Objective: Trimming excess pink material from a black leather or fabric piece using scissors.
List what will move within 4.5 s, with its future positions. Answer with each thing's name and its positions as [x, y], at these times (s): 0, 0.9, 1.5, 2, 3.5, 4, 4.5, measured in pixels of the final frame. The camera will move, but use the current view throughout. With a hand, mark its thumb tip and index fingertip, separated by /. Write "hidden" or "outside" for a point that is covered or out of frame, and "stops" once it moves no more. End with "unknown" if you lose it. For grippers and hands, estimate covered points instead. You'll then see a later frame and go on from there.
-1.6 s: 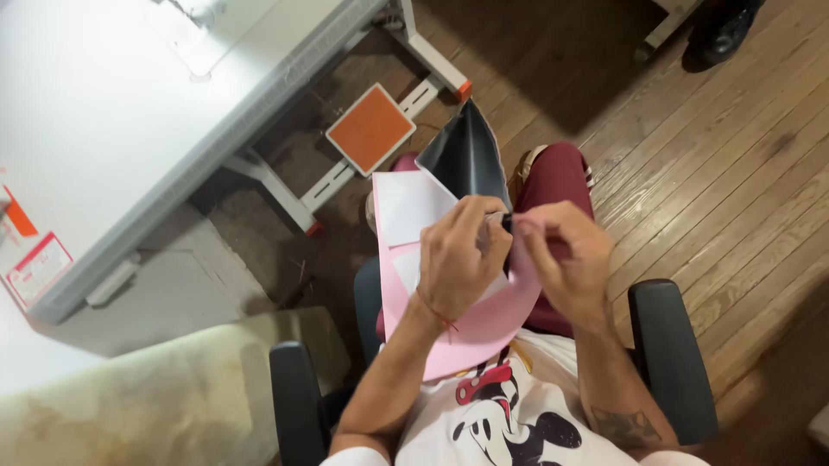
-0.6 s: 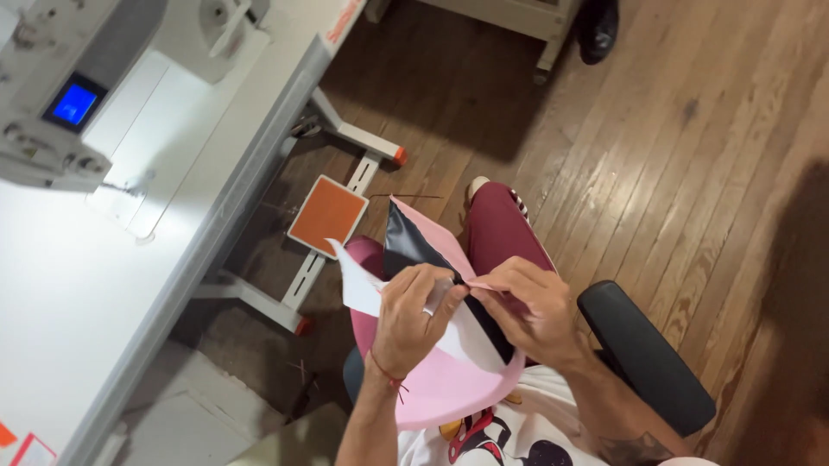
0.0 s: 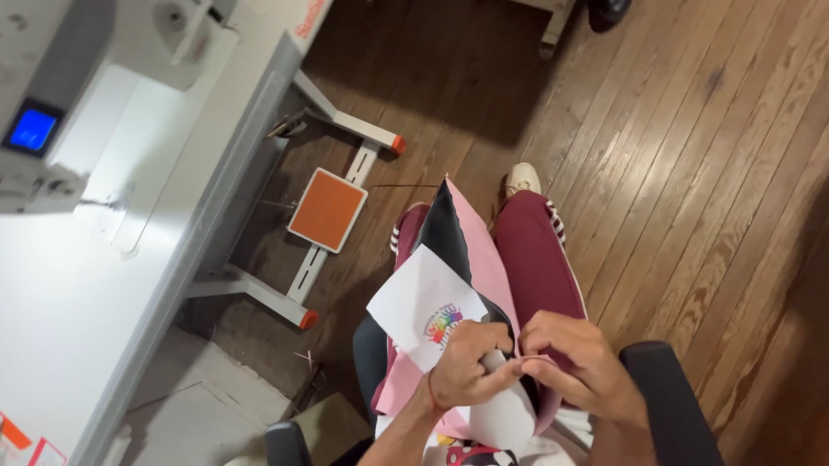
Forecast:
pink and black leather piece with white printed panel: [466, 317] [523, 325] [557, 328] [509, 322] [462, 344] [462, 346] [446, 356]
left hand: [528, 364]/[507, 365] [602, 382]/[592, 378] [649, 432]/[655, 411] [642, 414]/[632, 402] [481, 300]/[468, 306] [481, 284]/[477, 294] [459, 303]/[454, 300]
right hand: [523, 367]/[527, 363] [564, 426]/[589, 404] [652, 427]/[653, 408] [639, 405]/[639, 399] [642, 102]/[612, 91] unknown

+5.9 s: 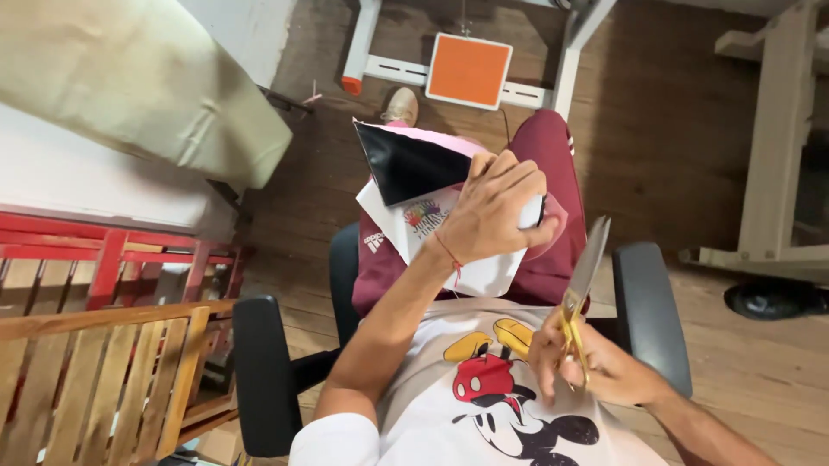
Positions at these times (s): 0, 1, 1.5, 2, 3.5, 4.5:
pink and black leather piece with white printed panel: [456, 201] [454, 204] [452, 199] [482, 202] [521, 214] [499, 241]
gold-handled scissors: [574, 304] [556, 297] [644, 253] [740, 235] [680, 298] [777, 106]
left hand: [554, 212]/[537, 201] [551, 243]/[539, 232] [557, 247]/[543, 232] [581, 278]/[557, 264] [612, 257]/[598, 254] [525, 219]/[466, 177]
right hand: [569, 367]/[559, 355] [538, 335]/[539, 337] [561, 254]/[604, 230] [617, 276]/[672, 249] [625, 351]/[623, 315] [599, 161]/[664, 114]

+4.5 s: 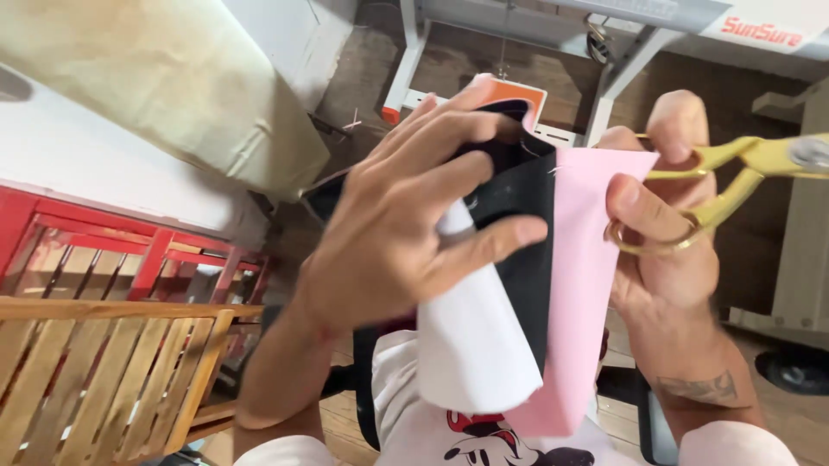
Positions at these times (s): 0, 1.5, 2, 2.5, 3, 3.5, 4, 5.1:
pink and black leather piece with white printed panel: [512, 259] [564, 282] [563, 279] [563, 277] [554, 277] [558, 281] [540, 268] [515, 254]
gold-handled scissors: [764, 162] [646, 351] [639, 345] [636, 341] [648, 312] [740, 317] [767, 241] [559, 356]
left hand: [538, 241]/[487, 199] [624, 253]/[621, 244] [620, 252]/[617, 246] [615, 252]/[614, 245] [624, 284]/[622, 279] [627, 290]/[610, 281] [594, 268]/[570, 260] [536, 265]/[533, 256]
right hand: [607, 195]/[667, 160] [652, 404]/[626, 398] [627, 388]/[615, 376] [627, 385]/[615, 379] [619, 359]/[626, 357] [662, 278]/[710, 272] [633, 268]/[685, 247] [565, 387]/[548, 403]

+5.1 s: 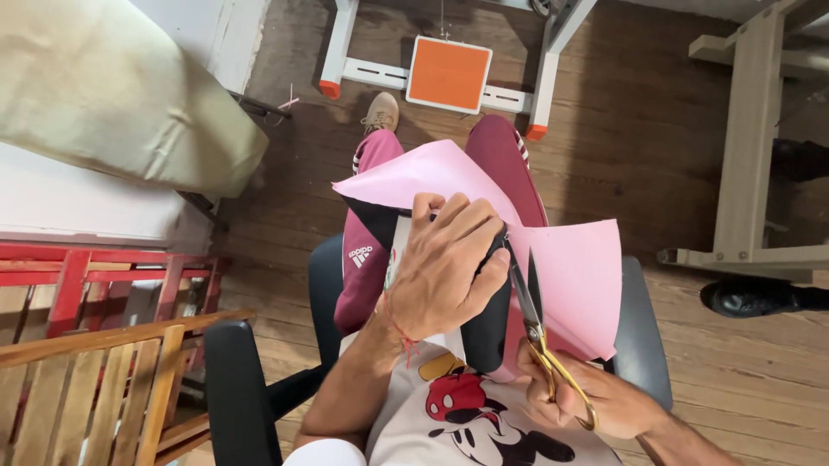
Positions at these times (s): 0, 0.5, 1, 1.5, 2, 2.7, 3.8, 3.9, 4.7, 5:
pink and black leather piece with white printed panel: [482, 246] [484, 244] [483, 239] [475, 238] [476, 239] [472, 238] [460, 253] [415, 238] [468, 212] [459, 215]
gold-handled scissors: [538, 337] [510, 321] [505, 316] [499, 318] [505, 323] [511, 314] [668, 276] [669, 259] [654, 281] [531, 331]
left hand: [505, 256]/[501, 246] [493, 250]/[487, 242] [490, 251]/[485, 248] [478, 255]/[473, 250] [474, 254]/[474, 248] [496, 276]/[489, 269] [480, 292]/[465, 288] [484, 333]/[488, 331] [532, 229]/[530, 218] [505, 239]/[508, 228]
right hand: [546, 367]/[531, 384] [511, 367]/[505, 362] [494, 354]/[499, 357] [492, 360]/[500, 357] [501, 366]/[503, 361] [502, 358]/[502, 350] [527, 283]/[594, 256] [522, 288]/[579, 248] [631, 330]/[596, 314] [537, 380]/[521, 367]

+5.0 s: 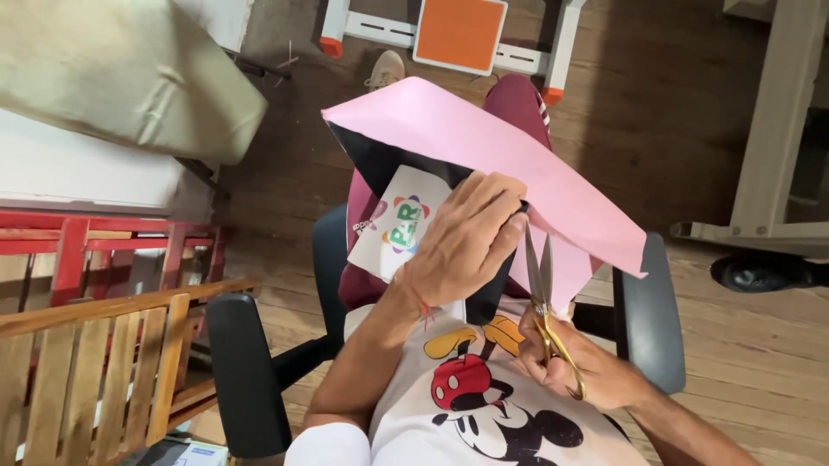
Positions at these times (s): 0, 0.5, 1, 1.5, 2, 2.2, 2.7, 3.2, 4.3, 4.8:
pink and black leather piece with white printed panel: [473, 192] [469, 194] [476, 193] [486, 200] [484, 197] [478, 198] [472, 195] [464, 199] [467, 219] [471, 211]
gold-handled scissors: [543, 313] [539, 302] [538, 303] [528, 288] [544, 276] [636, 250] [642, 246] [707, 181] [547, 292] [678, 299]
left hand: [522, 218]/[526, 206] [514, 225]/[518, 212] [511, 220]/[520, 217] [521, 223]/[530, 217] [534, 236]/[531, 245] [524, 234]/[521, 241] [511, 236]/[492, 244] [515, 232]/[504, 228] [530, 267]/[518, 258] [530, 263]/[523, 252]
right hand: [547, 363]/[531, 349] [548, 351]/[523, 335] [552, 352]/[527, 339] [513, 333]/[502, 305] [525, 314]/[527, 308] [588, 321]/[558, 277] [570, 232]/[614, 223] [609, 210]/[647, 194] [540, 351]/[529, 332] [578, 302]/[585, 242]

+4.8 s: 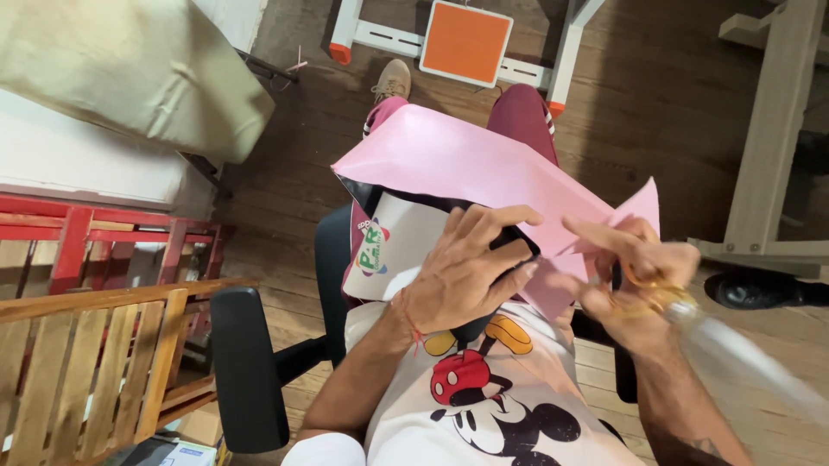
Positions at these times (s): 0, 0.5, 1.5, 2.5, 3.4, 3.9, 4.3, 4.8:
gold-handled scissors: [680, 308] [669, 238] [598, 306] [542, 322] [657, 269] [663, 207] [624, 335] [543, 331]
left hand: [536, 267]/[529, 257] [529, 263]/[506, 255] [525, 242]/[535, 229] [534, 264]/[532, 257] [516, 258]/[495, 258] [528, 258]/[526, 250] stops
right hand: [582, 307]/[590, 249] [545, 261]/[595, 243] [609, 350]/[581, 351] [539, 358]/[532, 366] [550, 274]/[600, 259] [595, 234]/[623, 223] [601, 373]/[592, 355] [558, 370]/[539, 382]

